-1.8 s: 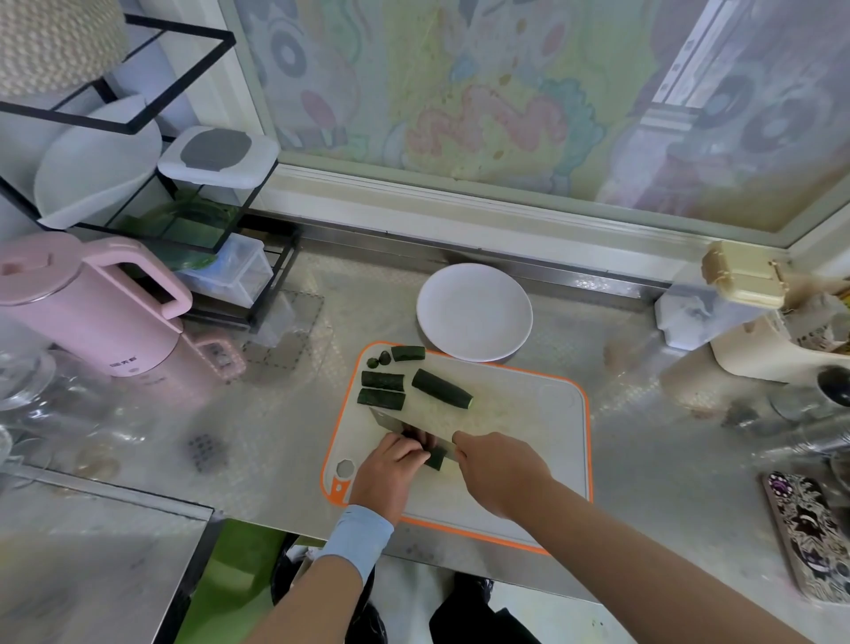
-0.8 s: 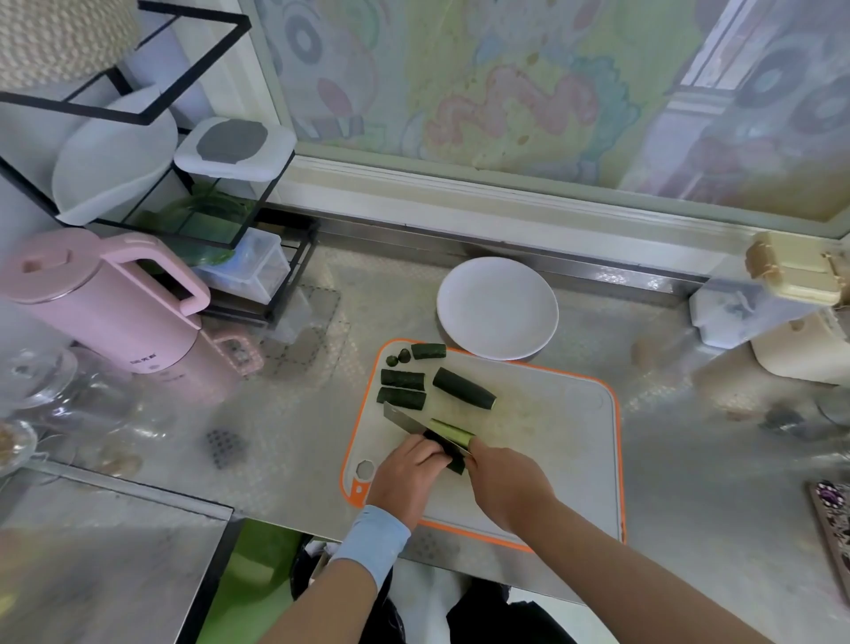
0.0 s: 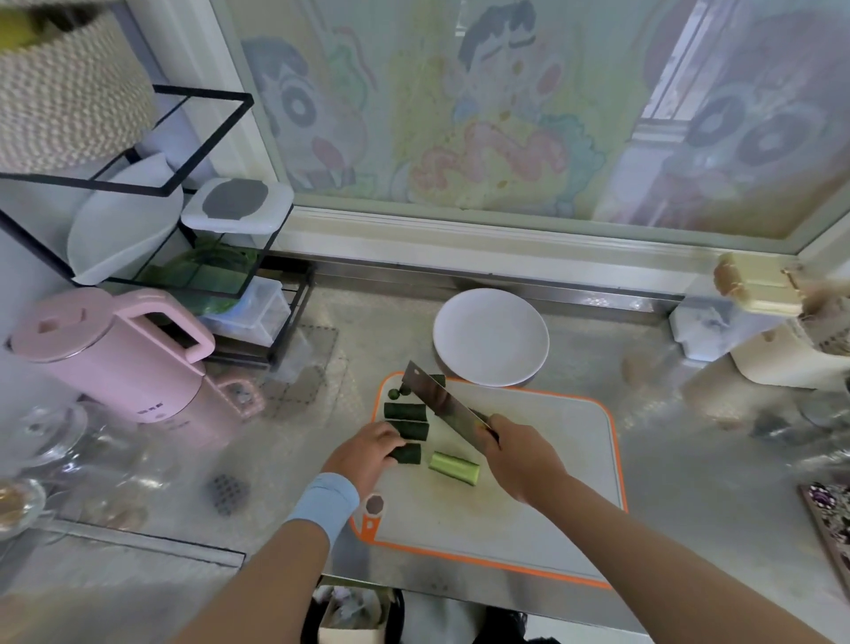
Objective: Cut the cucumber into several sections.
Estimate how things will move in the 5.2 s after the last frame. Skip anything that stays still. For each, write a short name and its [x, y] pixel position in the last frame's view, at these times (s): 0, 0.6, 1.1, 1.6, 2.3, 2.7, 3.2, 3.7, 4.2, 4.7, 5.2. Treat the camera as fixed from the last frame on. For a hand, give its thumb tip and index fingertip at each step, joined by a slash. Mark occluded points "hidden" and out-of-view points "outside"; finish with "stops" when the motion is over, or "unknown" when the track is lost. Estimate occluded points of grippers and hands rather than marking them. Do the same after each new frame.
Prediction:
kitchen knife: [452, 408] [463, 401] [456, 403] [447, 419] [513, 385] [521, 411] [517, 425] [523, 427] [523, 431] [522, 428] [515, 428]
medium cucumber half: [454, 467] [459, 468] [410, 476] [397, 473] [412, 461] stops
long cucumber section: [465, 417] [465, 417] [465, 417] [465, 417] [508, 404] [547, 444] [541, 446] [541, 449] [538, 452] [532, 453] [528, 454]
left hand: [393, 453]/[403, 435] [460, 473]/[467, 449] [408, 464]/[416, 457] [392, 470]/[407, 454] [465, 418]/[490, 401] [510, 474]/[533, 457] [513, 462]/[525, 455] [515, 467]/[524, 457] [519, 460]/[524, 460] [516, 462]/[522, 458] [521, 457]/[522, 459]
right hand: [481, 425]/[491, 447] [492, 421]/[506, 444] [483, 421]/[495, 442] [478, 436]/[487, 455] [545, 398]/[563, 419] [562, 425]/[571, 438] [555, 445]/[552, 459] [565, 443]/[565, 455] [570, 448]/[571, 457] [575, 451]/[571, 453] [573, 452]/[563, 447]

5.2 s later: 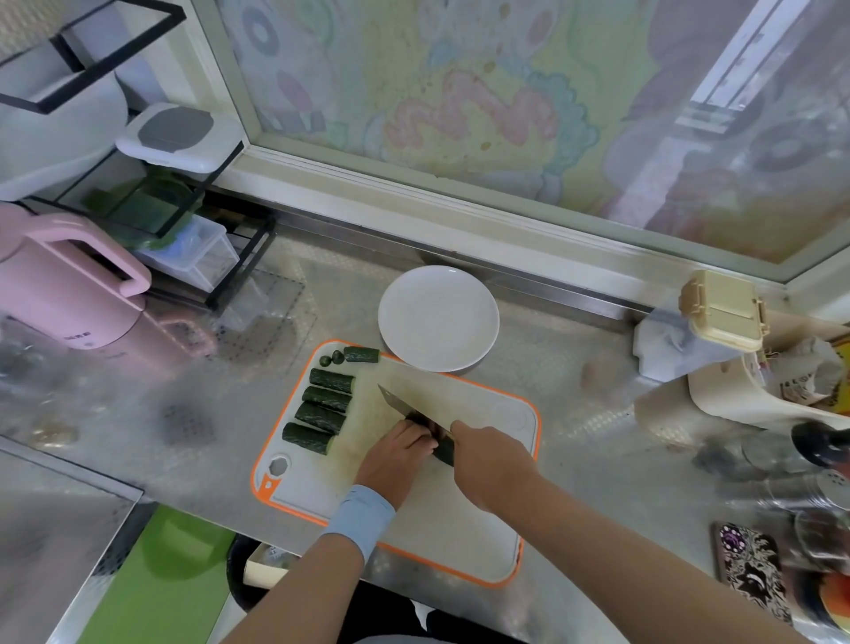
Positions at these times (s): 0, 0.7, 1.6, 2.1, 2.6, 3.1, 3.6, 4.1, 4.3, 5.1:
kitchen knife: [422, 418] [428, 427] [445, 368] [407, 371] [450, 352] [409, 352] [396, 331] [422, 338] [437, 369] [447, 400]
long cucumber section: [437, 445] [433, 445] [436, 437] [363, 459] [355, 445] stops
long cucumber half: hidden hidden [436, 416] [436, 416] [446, 424] [396, 417] [372, 421] stops
short cucumber section: [361, 355] [361, 355] [361, 355] [361, 355] [361, 355] [361, 355] [366, 354] [414, 393] [445, 426] [447, 438]
left hand: [428, 447]/[431, 448] [424, 447]/[434, 446] [405, 449]/[426, 435] [375, 440]/[380, 425] [422, 414]/[438, 409] [379, 414]/[397, 403] [347, 364]/[364, 346] [395, 405]/[416, 390] [422, 445]/[446, 431] [431, 451]/[446, 440]
right hand: [474, 452]/[465, 446] [475, 464]/[472, 466] [477, 399]/[485, 417] [438, 395]/[446, 414] [480, 384]/[487, 400] [439, 378]/[446, 394] [422, 354]/[430, 370] [453, 366]/[460, 384] [471, 392]/[479, 411] [481, 427]/[483, 441]

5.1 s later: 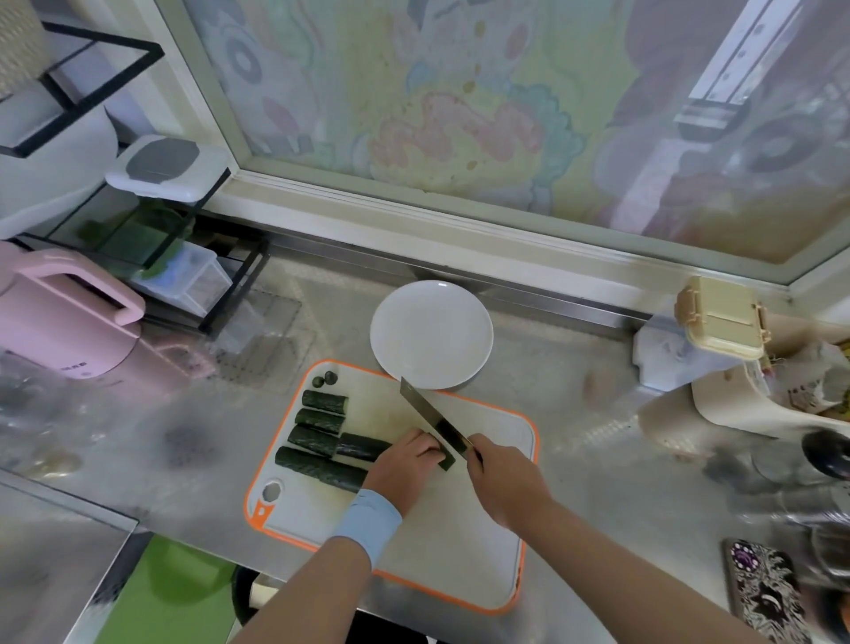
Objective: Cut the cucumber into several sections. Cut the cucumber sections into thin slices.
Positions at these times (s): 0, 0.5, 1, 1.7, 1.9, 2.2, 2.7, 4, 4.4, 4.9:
kitchen knife: [438, 420] [436, 431] [436, 433] [427, 429] [428, 421] [442, 379] [419, 399] [452, 425] [459, 441] [456, 451]
left hand: [426, 472]/[441, 461] [429, 469]/[439, 460] [430, 478]/[438, 464] [434, 467]/[443, 453] [433, 462]/[441, 455] [419, 464]/[435, 455] [350, 399]/[358, 402] [426, 449]/[432, 433] [437, 465]/[438, 453] [451, 463]/[453, 456]
right hand: [474, 447]/[476, 462] [472, 455]/[477, 473] [480, 467]/[476, 473] [466, 468]/[465, 475] [460, 452]/[466, 470] [473, 412]/[474, 430] [434, 413]/[436, 420] [486, 462]/[470, 458] [494, 475]/[479, 453] [485, 476]/[471, 453]

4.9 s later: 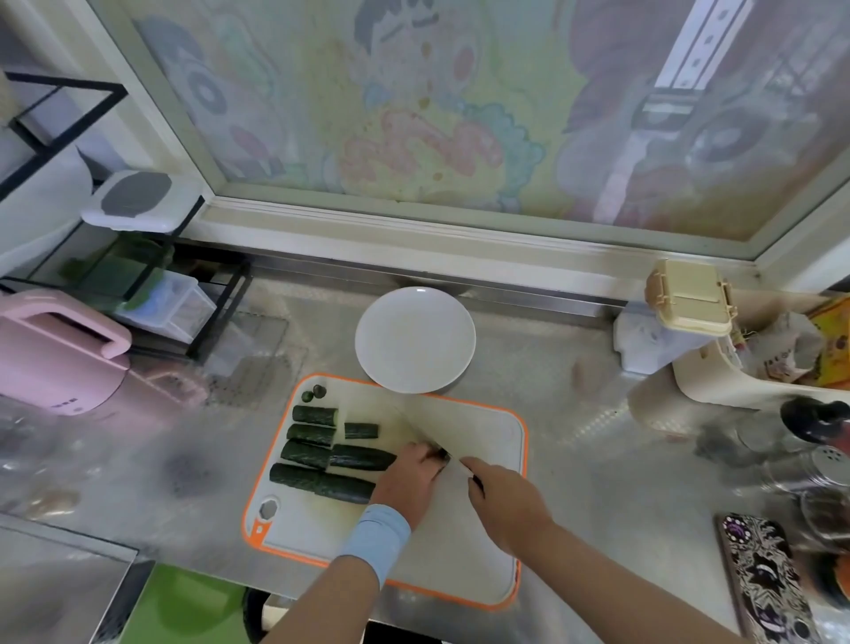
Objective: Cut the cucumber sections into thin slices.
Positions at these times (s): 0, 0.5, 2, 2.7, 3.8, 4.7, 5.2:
kitchen knife: [445, 451] [446, 462] [448, 460] [444, 457] [446, 465] [449, 470] [442, 466]
right hand: [474, 473]/[460, 452] [480, 492]/[465, 469] [484, 484]/[471, 474] [474, 478]/[467, 475] [480, 488]/[475, 488] [482, 496]/[481, 498] [471, 486]/[470, 492]

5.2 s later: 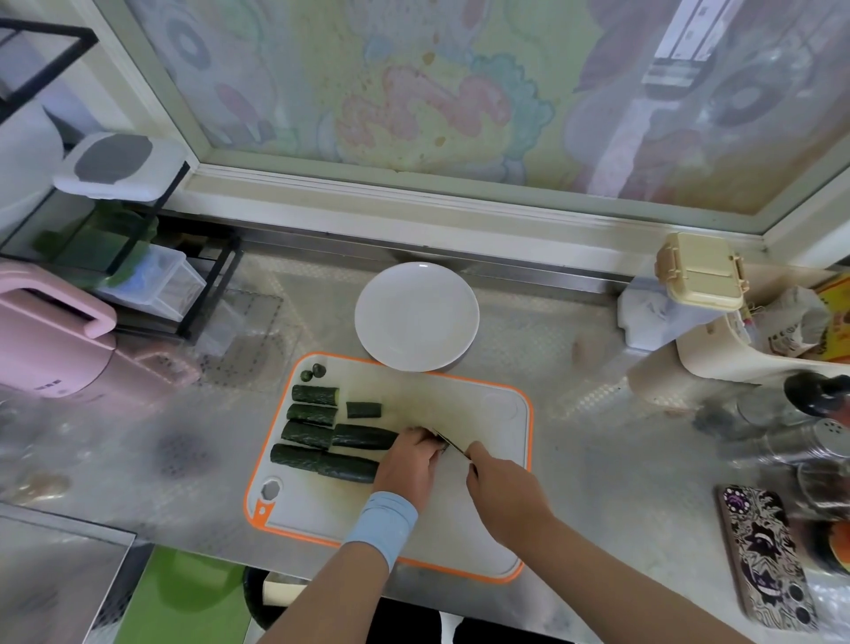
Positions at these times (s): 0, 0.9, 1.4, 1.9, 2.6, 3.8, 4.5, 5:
kitchen knife: [449, 444] [449, 446] [447, 445] [439, 441] [433, 436] [436, 446] [430, 435] [435, 444]
right hand: [479, 464]/[478, 469] [482, 469]/[481, 475] [486, 476]/[488, 483] [478, 473]/[478, 477] [475, 467]/[476, 475] [479, 477]/[479, 482] [472, 465]/[473, 473] [479, 479]/[479, 486]

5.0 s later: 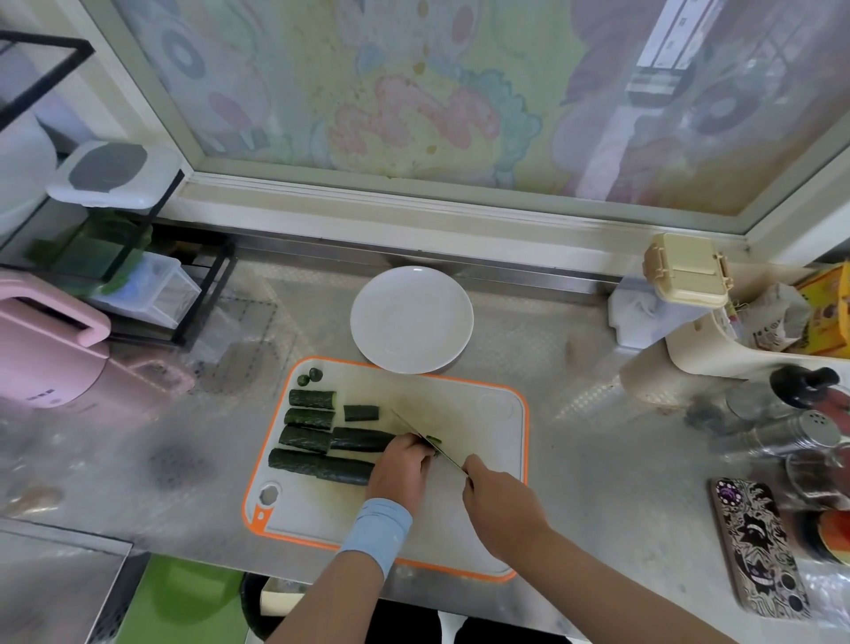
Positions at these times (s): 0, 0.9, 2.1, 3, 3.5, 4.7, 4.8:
right hand: [477, 478]/[476, 485] [470, 476]/[473, 486] [459, 469]/[461, 479] [457, 477]/[459, 487] stops

